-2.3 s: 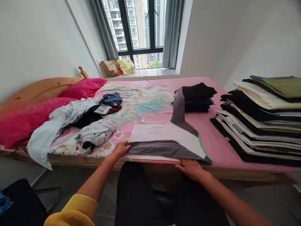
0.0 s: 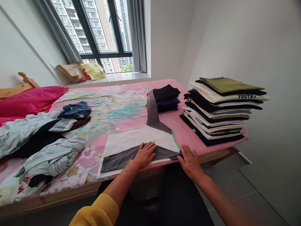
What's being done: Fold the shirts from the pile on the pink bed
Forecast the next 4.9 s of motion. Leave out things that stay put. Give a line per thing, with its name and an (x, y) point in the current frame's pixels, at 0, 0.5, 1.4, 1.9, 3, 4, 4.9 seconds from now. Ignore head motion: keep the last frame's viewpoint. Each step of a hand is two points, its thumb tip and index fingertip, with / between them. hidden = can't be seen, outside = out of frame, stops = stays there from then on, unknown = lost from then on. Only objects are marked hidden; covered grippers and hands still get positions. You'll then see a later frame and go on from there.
left hand: (154, 154)/(157, 146) (116, 163)/(116, 154) (123, 166)/(125, 155) (115, 165)/(124, 160) (111, 137)/(113, 133) (111, 137)/(113, 132) (105, 140)/(108, 140)
right hand: (178, 156)/(179, 146) (161, 164)/(159, 153) (144, 159)/(140, 150) (147, 155)/(141, 154) (154, 113)/(154, 110) (155, 122)/(150, 115) (158, 120)/(157, 120)

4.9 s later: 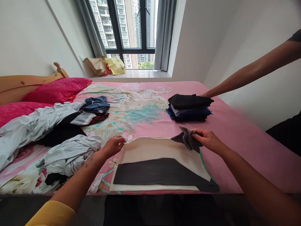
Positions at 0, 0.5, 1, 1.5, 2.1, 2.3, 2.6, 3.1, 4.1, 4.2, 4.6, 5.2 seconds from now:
white shirt with gray sleeves and green collar: (160, 163) (160, 170) (160, 170) (160, 167) (159, 167) (162, 167) (163, 168) (162, 164) (165, 160) stops
left hand: (123, 144)/(126, 144) (120, 159)/(125, 161) (119, 149)/(120, 154) (128, 146)/(125, 151) (126, 146)/(125, 149) (125, 146)/(124, 150) (125, 150)/(126, 146) (155, 150)/(159, 146) (191, 149)/(193, 140) stops
right hand: (191, 135)/(187, 132) (197, 158)/(191, 153) (198, 151)/(195, 149) (200, 149)/(196, 141) (198, 144)/(195, 143) (198, 145)/(195, 144) (197, 148)/(194, 143) (200, 143)/(198, 146) (200, 143)/(199, 142) (201, 143)/(199, 139) stops

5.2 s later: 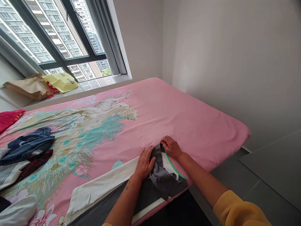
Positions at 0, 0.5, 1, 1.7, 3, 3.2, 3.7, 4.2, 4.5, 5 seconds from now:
white shirt with gray sleeves and green collar: (131, 186) (130, 187) (128, 191) (121, 206) outside outside (135, 192) (132, 199) (132, 196) (126, 204)
left hand: (154, 158)/(154, 147) (148, 154)/(150, 146) (137, 170)/(137, 158) (148, 180)/(148, 184) (114, 165)/(108, 157) (100, 165)/(97, 154) (81, 222)/(75, 217) (73, 222)/(71, 212) (68, 223)/(71, 213) (117, 210)/(122, 199)
right hand: (164, 144)/(160, 142) (166, 141)/(162, 141) (161, 152)/(155, 145) (166, 187)/(166, 188) (112, 195)/(117, 172) (118, 196)/(125, 173) (122, 208)/(132, 197) (122, 212)/(133, 200) (121, 213)/(131, 196) (130, 211)/(129, 204)

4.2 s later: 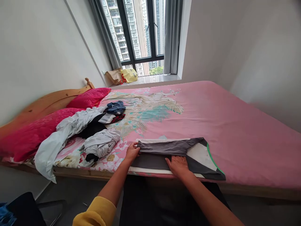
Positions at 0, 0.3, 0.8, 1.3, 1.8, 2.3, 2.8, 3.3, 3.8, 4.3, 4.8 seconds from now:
left hand: (140, 147)/(139, 143) (137, 147)/(138, 144) (166, 154)/(170, 150) (177, 151)/(184, 144) (182, 150)/(185, 144) (174, 147)/(177, 141) (185, 161)/(183, 161) (186, 151)/(182, 152) (186, 163)/(184, 161) (155, 152)/(152, 145) (140, 145)/(137, 145)
right hand: (166, 158)/(172, 158) (165, 158)/(171, 155) (174, 158)/(172, 156) (199, 140)/(193, 136) (200, 137)/(197, 135) (195, 141)/(190, 138) (191, 149)/(185, 145) (189, 144)/(186, 143) (196, 147)/(190, 147) (183, 152)/(180, 146) (182, 155)/(179, 149)

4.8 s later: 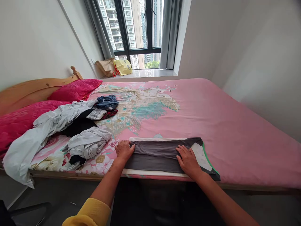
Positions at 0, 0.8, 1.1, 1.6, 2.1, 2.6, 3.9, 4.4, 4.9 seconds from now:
left hand: (134, 145)/(131, 145) (131, 144)/(131, 140) (138, 146)/(144, 144) (145, 150)/(144, 142) (180, 149)/(183, 145) (181, 149)/(183, 144) (161, 154)/(159, 150) (180, 156)/(180, 157) (159, 147)/(161, 141)
right hand: (179, 156)/(176, 149) (179, 157)/(176, 150) (172, 151)/(167, 146) (184, 149)/(184, 143) (193, 137)/(191, 138) (194, 136)/(191, 133) (190, 149)/(184, 141) (192, 144)/(186, 141) (179, 143)/(175, 137)

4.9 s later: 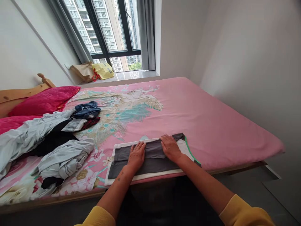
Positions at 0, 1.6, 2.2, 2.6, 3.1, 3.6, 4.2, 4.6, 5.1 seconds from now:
white shirt with gray sleeves and green collar: (151, 158) (160, 155) (171, 151) stops
left hand: (144, 151)/(146, 144) (137, 148)/(132, 140) (181, 148)/(177, 140) unknown
right hand: (162, 143)/(159, 137) (138, 147)/(131, 141) (189, 143)/(176, 138) (189, 140)/(179, 138) (214, 142)/(208, 139) (186, 140)/(185, 137) (181, 135)/(181, 132) (164, 150)/(163, 142) (159, 144)/(155, 136)

